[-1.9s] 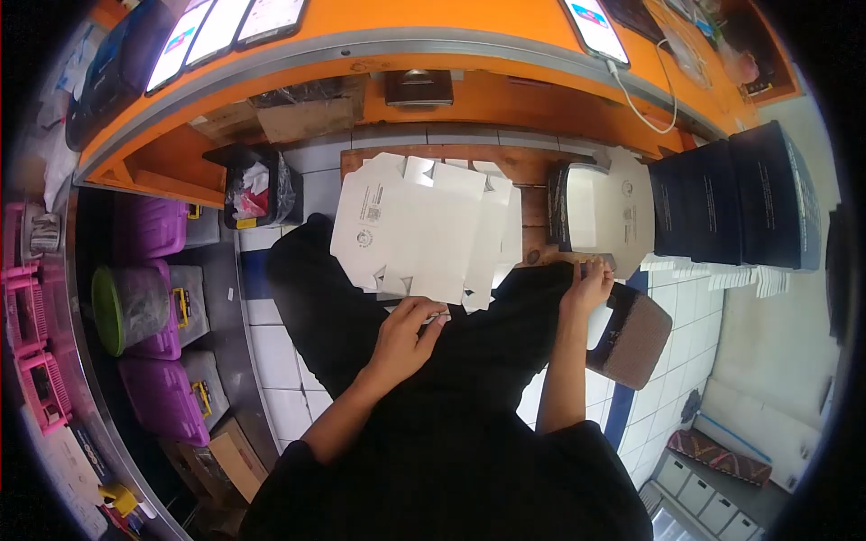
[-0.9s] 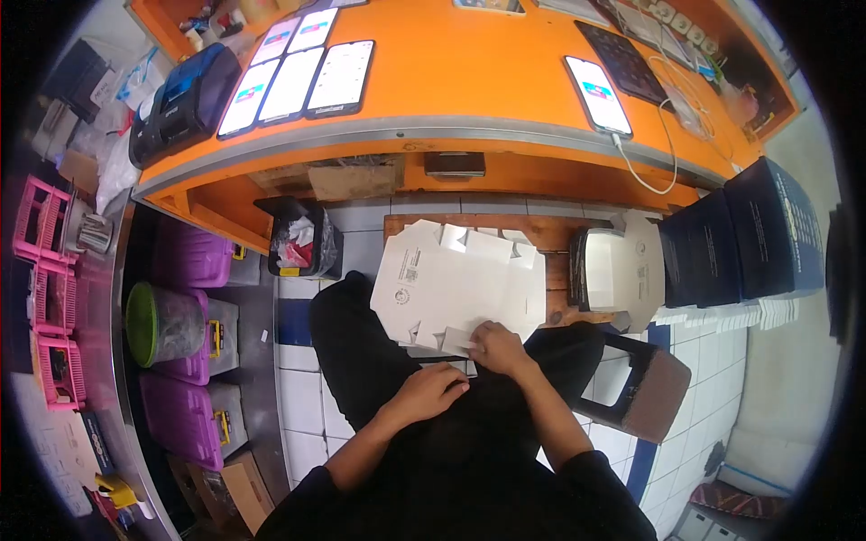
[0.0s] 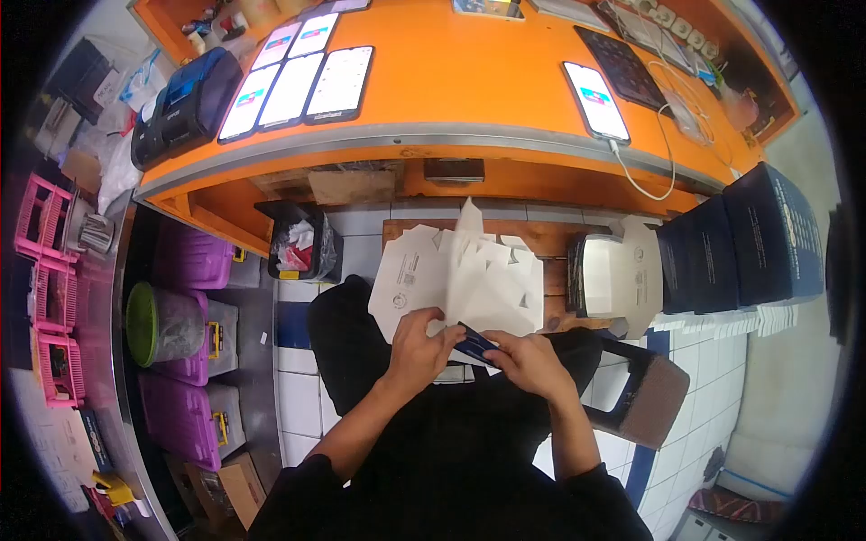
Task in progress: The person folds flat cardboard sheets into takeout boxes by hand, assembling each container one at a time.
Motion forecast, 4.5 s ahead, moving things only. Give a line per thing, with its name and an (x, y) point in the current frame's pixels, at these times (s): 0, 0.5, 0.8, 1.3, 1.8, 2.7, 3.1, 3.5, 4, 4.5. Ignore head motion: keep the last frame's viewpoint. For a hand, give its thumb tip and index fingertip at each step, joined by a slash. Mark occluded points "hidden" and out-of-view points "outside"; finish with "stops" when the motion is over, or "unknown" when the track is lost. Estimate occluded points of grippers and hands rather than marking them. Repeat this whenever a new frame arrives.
navy and white cardboard takeout box: (474, 284) (510, 310) (500, 324) (501, 332) (464, 362) (477, 325) (477, 315) (480, 322) (477, 314) (462, 285)
left hand: (456, 337)/(455, 329) (470, 369)/(478, 352) (484, 392)/(492, 361) (463, 358)/(471, 335) (474, 411)/(449, 311) (415, 369)/(431, 341) (407, 364)/(407, 357) (432, 367)/(428, 358) (422, 340)/(413, 336) (444, 351)/(439, 348)
right hand: (487, 354)/(484, 339) (493, 334)/(486, 319) (529, 313)/(510, 310) (488, 336)/(463, 333) (487, 362)/(469, 356) (466, 391)/(459, 378) (482, 358)/(483, 357) (457, 371)/(464, 367) (494, 355)/(499, 353) (489, 351)/(491, 339)

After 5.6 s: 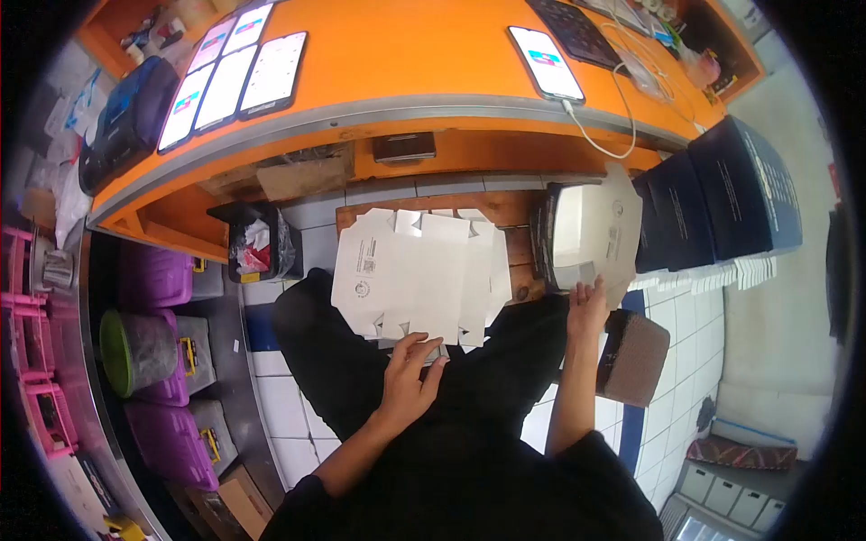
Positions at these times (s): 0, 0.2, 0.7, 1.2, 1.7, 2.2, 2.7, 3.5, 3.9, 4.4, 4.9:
navy and white cardboard takeout box: (417, 277) (417, 277) (417, 277) (417, 277) (417, 277) (416, 272) (412, 276) (411, 281) (402, 276) (442, 290) (428, 302)
left hand: (442, 360)/(439, 342) (443, 363)/(440, 345) (452, 365)/(454, 352) (449, 362)/(451, 350) (432, 353)/(434, 345) (427, 371)/(420, 368) (420, 358)/(414, 350) (406, 354)/(400, 354) (404, 296)/(397, 281) (422, 341)/(431, 328) (457, 399)/(464, 359)
right hand: (602, 277)/(594, 276) (563, 267)/(577, 259) (559, 259)/(567, 263) (550, 256)/(561, 263) (433, 337)/(430, 302) (442, 320)/(450, 314) (441, 348)/(440, 336) (439, 332)/(438, 324) (447, 314)/(441, 306) (441, 340)/(437, 326) (488, 283)/(460, 269)

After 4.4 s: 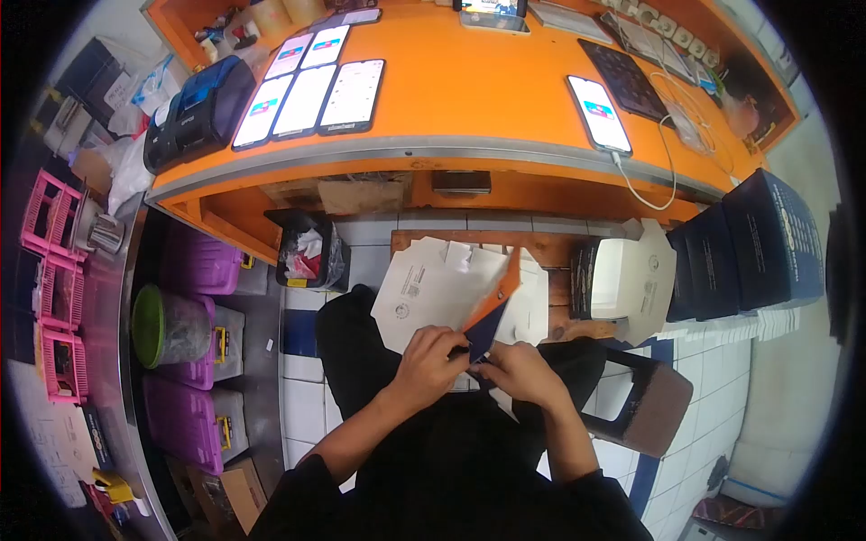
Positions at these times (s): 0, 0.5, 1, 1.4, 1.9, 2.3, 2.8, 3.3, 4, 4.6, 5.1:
navy and white cardboard takeout box: (487, 318) (472, 327) (509, 331) (498, 325) (506, 330) (493, 336) (501, 318) (489, 326) (488, 324) (482, 318) (485, 295)
left hand: (462, 362)/(473, 351) (488, 418)/(501, 380) (480, 361)/(480, 331) (477, 383)/(480, 346) (482, 355)/(485, 336) (486, 402)/(467, 324) (453, 367)/(465, 350) (417, 381)/(438, 366) (436, 367)/(439, 362) (436, 343)/(427, 340) (476, 364)/(469, 361)
right hand: (480, 363)/(478, 350) (531, 314)/(508, 300) (520, 324)/(492, 311) (522, 330)/(500, 325) (501, 335)/(481, 330) (504, 342)/(489, 325) (475, 359)/(479, 323) (477, 381)/(474, 375) (467, 373)/(474, 371) (500, 352)/(509, 352) (497, 358)/(495, 347)

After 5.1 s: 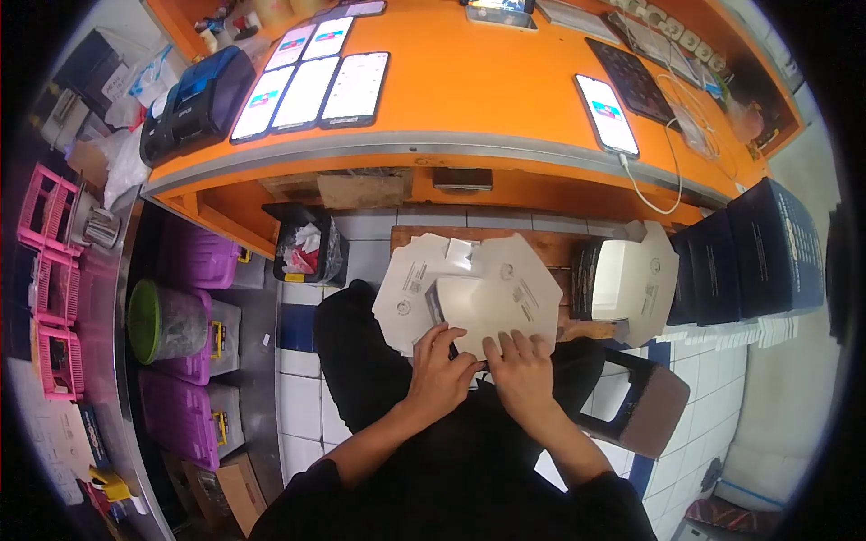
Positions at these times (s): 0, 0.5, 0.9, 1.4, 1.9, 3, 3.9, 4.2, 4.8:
navy and white cardboard takeout box: (490, 298) (644, 299) (638, 291) stops
navy and white cardboard takeout box: (413, 284) (413, 284) (413, 284) (413, 284) (453, 303) (492, 328) (511, 337) (523, 357) (492, 330)
left hand: (477, 365)/(470, 362) (472, 365)/(469, 342) (489, 380)/(489, 357) (485, 375)/(486, 364) (457, 386)/(452, 384) (482, 410)/(490, 382) (480, 407)/(482, 333) (472, 415)/(474, 315) (428, 369)/(429, 336)
right hand: (499, 360)/(497, 349) (607, 346)/(605, 337) (623, 346)/(619, 337) (472, 365)/(478, 335) (484, 340)/(484, 340) (517, 320)/(509, 307) (506, 342)/(494, 331) (546, 351)/(522, 334) (470, 398)/(461, 385)

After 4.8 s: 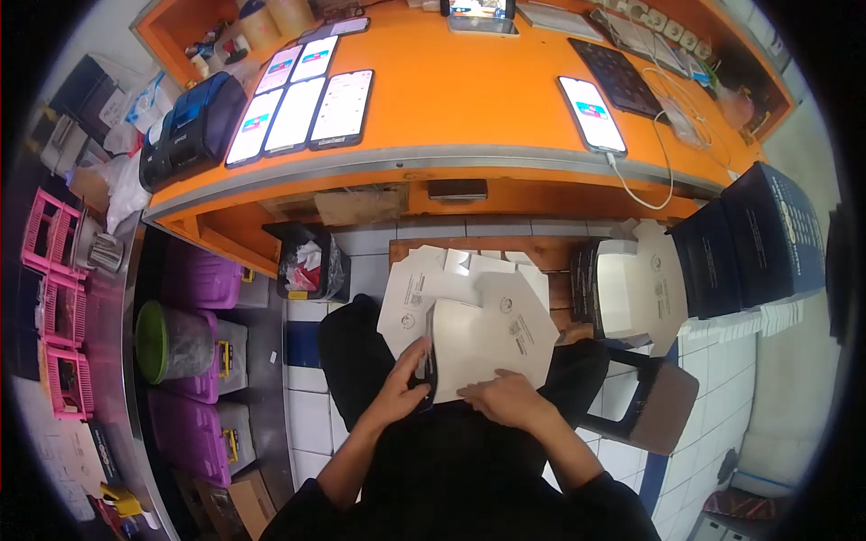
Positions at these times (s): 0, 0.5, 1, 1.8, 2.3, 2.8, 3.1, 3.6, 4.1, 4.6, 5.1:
navy and white cardboard takeout box: (487, 338) (485, 334) (483, 342) (475, 326) (465, 312) (661, 300) (650, 283) (643, 288) stops
navy and white cardboard takeout box: (422, 287) (422, 287) (422, 287) (422, 287) (422, 287) (422, 287) (422, 287) (422, 287) (422, 287) (433, 306) (429, 317)
left hand: (429, 379)/(429, 347) (433, 372)/(430, 368) (432, 380)/(427, 372) (464, 387)/(457, 383) (463, 388)/(463, 381) (475, 388)/(469, 367) (471, 387)/(467, 366) (476, 385)/(473, 377) (467, 393)/(465, 387) (457, 396)/(450, 391) (448, 346)/(447, 334)
right hand: (473, 405)/(463, 394) (470, 382)/(478, 382) (481, 395)/(483, 391) (495, 386)/(498, 382) (484, 354)/(497, 331) (655, 342)/(650, 333) (650, 320)/(643, 329) (516, 369)/(521, 363) (481, 371)/(479, 354) (480, 363)/(489, 361) (478, 363)/(479, 352)

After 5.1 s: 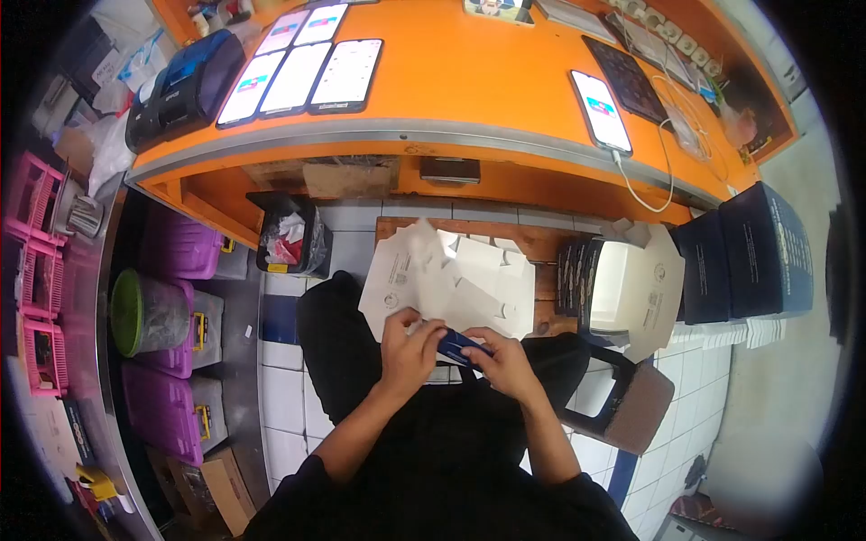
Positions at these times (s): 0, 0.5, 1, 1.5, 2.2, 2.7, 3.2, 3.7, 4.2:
navy and white cardboard takeout box: (447, 298) (498, 293) (494, 334) (488, 330) (472, 315) (479, 314) (481, 316) (480, 325) (466, 317)
left hand: (435, 329)/(436, 317) (451, 367)/(453, 352) (464, 366)/(463, 328) (464, 367)/(454, 325) (420, 356)/(442, 348) (399, 367)/(421, 346) (422, 343)/(416, 341) (431, 359)/(426, 354) (402, 327)/(391, 325)
right hand: (465, 350)/(465, 338) (474, 340)/(473, 331) (492, 327)/(460, 319) (471, 337)/(455, 325) (440, 380)/(453, 331) (464, 368)/(460, 363) (451, 359)/(461, 359) (449, 368)/(460, 368) (480, 357)/(488, 353)

